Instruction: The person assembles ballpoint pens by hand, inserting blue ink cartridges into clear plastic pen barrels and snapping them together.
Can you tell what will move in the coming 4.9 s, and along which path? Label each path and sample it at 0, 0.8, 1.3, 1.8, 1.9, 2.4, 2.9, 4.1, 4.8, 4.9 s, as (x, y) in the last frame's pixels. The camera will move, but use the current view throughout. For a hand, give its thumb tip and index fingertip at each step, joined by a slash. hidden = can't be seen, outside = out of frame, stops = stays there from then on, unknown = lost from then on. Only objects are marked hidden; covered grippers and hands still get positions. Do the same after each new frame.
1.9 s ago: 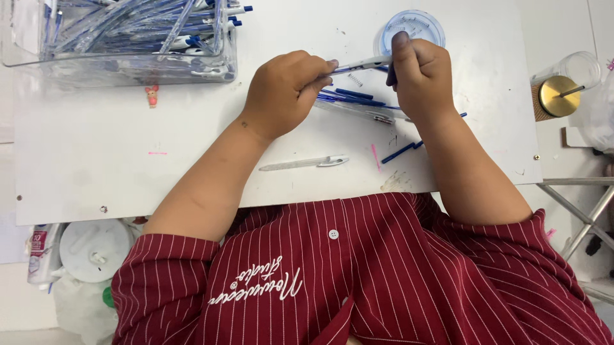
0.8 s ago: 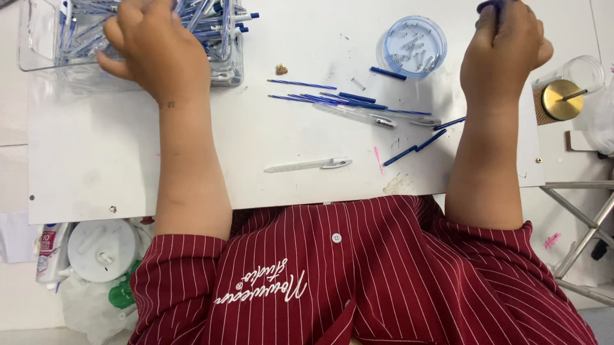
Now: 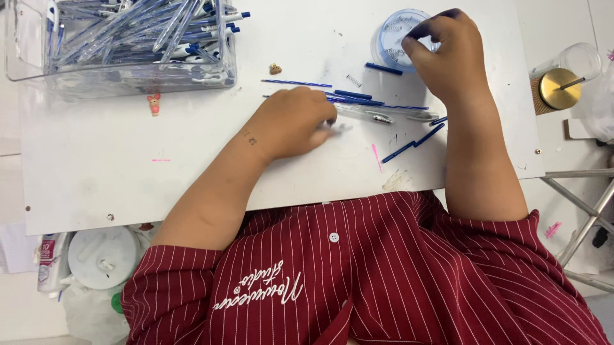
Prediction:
clear pen barrel with white clip: (334, 130) (332, 78) (329, 73) (329, 72) (330, 74) (325, 67) (323, 66) (333, 72) (317, 63) (321, 66)
small metal spring: (353, 80) (351, 72) (351, 66) (352, 66) hidden hidden hidden hidden hidden hidden
left hand: (330, 131)/(321, 129) (322, 81)/(323, 80) (314, 76)/(322, 78) (316, 76)/(322, 79) (319, 77)/(325, 79) (313, 71)/(316, 73) (313, 71)/(314, 74) (326, 86)/(338, 61) (314, 76)/(323, 58) (315, 78)/(324, 63)
right hand: (407, 42)/(406, 38) (358, 79)/(362, 78) (360, 71)/(354, 65) (363, 67)/(358, 63) (363, 67)/(358, 64) (357, 94)/(353, 87) (353, 94)/(353, 84) (431, 18)/(415, 22) (365, 90)/(358, 78) (366, 89)/(361, 80)

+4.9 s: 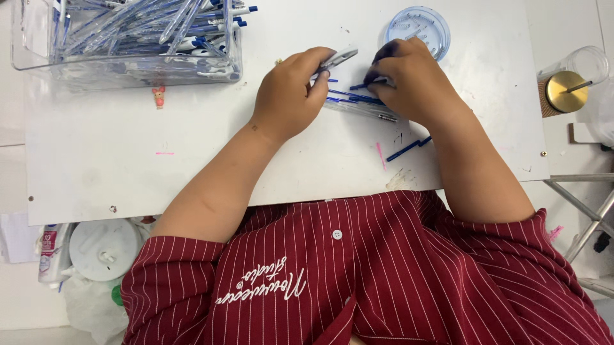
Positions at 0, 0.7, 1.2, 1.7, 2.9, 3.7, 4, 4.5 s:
clear pen barrel with white clip: (329, 62) (334, 64) (337, 72) (337, 69) (345, 63) hidden hidden hidden
short dark blue pen plunger: (365, 85) (375, 49) (378, 59) (376, 54) (372, 54) hidden hidden hidden
left hand: (323, 75)/(332, 60) (324, 76)/(338, 56) (327, 81)/(344, 61) (327, 81)/(343, 57) (328, 76)/(343, 52) (323, 84)/(325, 63) (331, 104)/(331, 111) (315, 90)/(325, 93)
right hand: (373, 88)/(368, 78) (390, 51)/(385, 44) (375, 63)/(378, 53) (395, 47)/(393, 43) (386, 53)/(374, 49) (426, 26)/(423, 25) (417, 48)/(413, 41) (405, 52)/(404, 38)

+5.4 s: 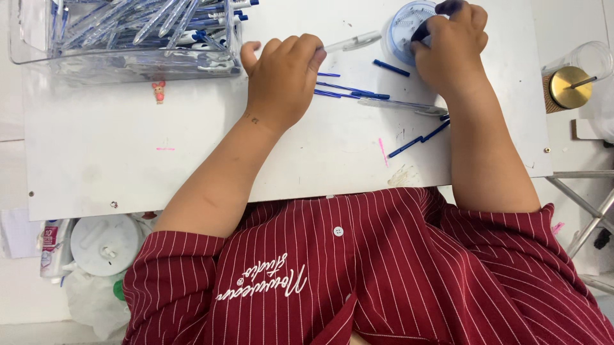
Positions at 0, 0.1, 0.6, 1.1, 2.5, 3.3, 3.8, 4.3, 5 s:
clear pen barrel with white clip: (342, 45) (340, 38) (339, 38) (341, 41) (346, 40) (348, 38) (349, 31) (324, 20) (342, 27)
thin blue ink cartridge: (343, 88) (343, 88) (343, 88) (343, 88) (343, 88) (343, 88) (343, 89) (375, 44) (457, 11)
left hand: (317, 54)/(315, 61) (316, 50)/(312, 60) (313, 51)/(315, 63) (316, 52)/(315, 64) (319, 52)/(316, 62) (318, 50)/(320, 66) (320, 52)/(323, 55) (307, 37)/(316, 42) (318, 44)/(329, 49)
right hand: (417, 46)/(427, 45) (420, 39)/(428, 39) (424, 29)/(417, 17) (427, 22)/(420, 27) (407, 29)/(399, 30) (407, 26)/(392, 27) (349, 92)/(347, 82) (384, 53)/(379, 45) (496, 1)/(467, 6)

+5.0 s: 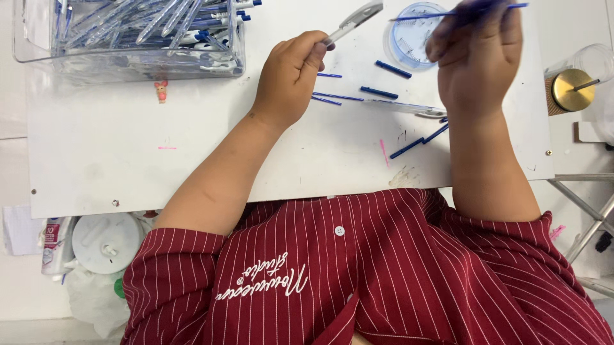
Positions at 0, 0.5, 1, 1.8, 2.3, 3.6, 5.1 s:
clear pen barrel with white clip: (344, 28) (356, 54) (343, 29) (350, 45) (350, 41) (354, 53) hidden
short dark blue pen plunger: (393, 69) (393, 69) (382, 65) (407, 28) (405, 30) (399, 37) hidden
thin blue ink cartridge: (459, 12) (395, 44) hidden hidden hidden hidden hidden
left hand: (320, 45)/(331, 51) (332, 61)/(336, 67) (317, 48)/(321, 51) (322, 55)/(330, 59) (321, 54)/(326, 59) (328, 65)/(330, 67) (330, 98)/(337, 90)
right hand: (498, 3)/(469, 8) (398, 43)/(382, 33) (387, 68)/(384, 60) (424, 29)/(413, 23) (416, 33)/(408, 23) (402, 41)/(395, 37) (409, 39)/(410, 20)

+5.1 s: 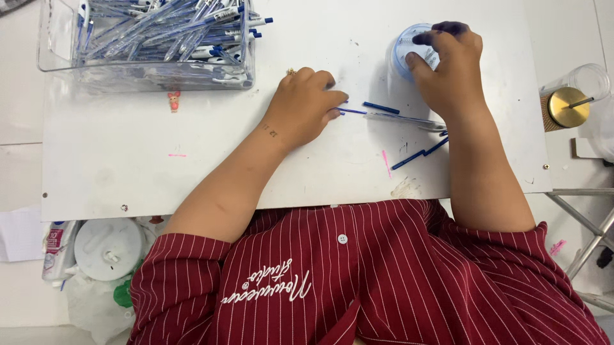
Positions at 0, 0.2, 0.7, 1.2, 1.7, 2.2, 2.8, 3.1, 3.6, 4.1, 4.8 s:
clear pen barrel with white clip: (407, 121) (407, 121) (392, 119) (352, 96) (338, 64) (324, 31) (348, 62) (348, 66) (340, 52) (325, 41) (329, 45)
thin blue ink cartridge: hidden hidden (326, 104) (326, 104) (326, 104) (326, 104) (326, 104) (326, 104) (326, 104) (322, 108) (407, 29)
left hand: (335, 111)/(341, 103) (334, 107)/(338, 110) (299, 73)/(294, 79) (367, 126)/(356, 79) (357, 89)/(378, 75) (308, 58)/(310, 43) (332, 73)/(337, 68) (334, 75)/(338, 74) (328, 66)/(331, 56) (312, 56)/(315, 46) (314, 58)/(321, 52)
right hand: (411, 57)/(411, 40) (411, 60)/(413, 43) (404, 128)/(406, 121) (356, 113)/(352, 96) (358, 99)/(352, 106) (412, 55)/(416, 42) (386, 59)/(381, 52) (385, 60)/(380, 56) (363, 85)/(372, 41) (342, 110)/(348, 99) (460, 22)/(454, 24)

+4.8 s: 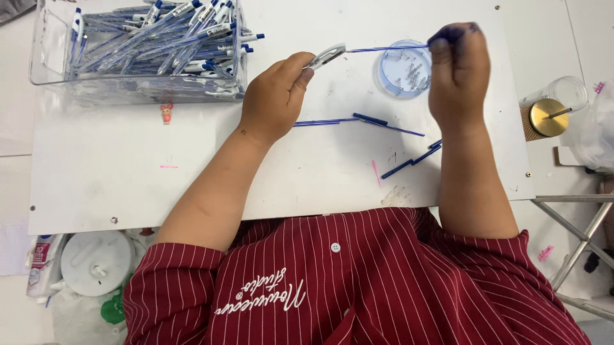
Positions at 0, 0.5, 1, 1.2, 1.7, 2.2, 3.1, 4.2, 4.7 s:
clear pen barrel with white clip: (319, 60) (331, 78) (321, 58) (324, 62) (339, 81) (345, 96) (346, 94) hidden hidden
short dark blue pen plunger: (370, 119) (370, 119) (370, 119) (362, 116) (379, 71) hidden hidden hidden hidden
short dark blue pen plunger: (397, 169) (397, 169) (397, 169) (397, 169) (397, 169) (397, 169) (397, 169) (397, 169) (378, 139)
thin blue ink cartridge: (391, 48) (384, 63) hidden hidden hidden hidden hidden hidden hidden
thin blue ink cartridge: (316, 124) (316, 124) (316, 124) (316, 124) (316, 124) (316, 124) (316, 124) (316, 124) (333, 134)
thin blue ink cartridge: (395, 128) (395, 128) (395, 128) (395, 128) (395, 128) (395, 128) (395, 128) (395, 128) (365, 118)
left hand: (306, 72)/(312, 66) (316, 87)/(321, 80) (307, 72)/(313, 69) (310, 74)/(312, 76) (325, 88)/(327, 89) (338, 97)/(339, 96) (338, 99)/(339, 94) (309, 157)/(312, 102) (315, 130)/(320, 112)
right hand: (442, 40)/(436, 42) (426, 50)/(423, 48) (371, 104)/(371, 93) (366, 117)/(366, 111) (393, 75)/(388, 73) (375, 80)/(367, 68) (384, 73)/(375, 103) (402, 139)/(411, 78) (375, 144)/(374, 116)

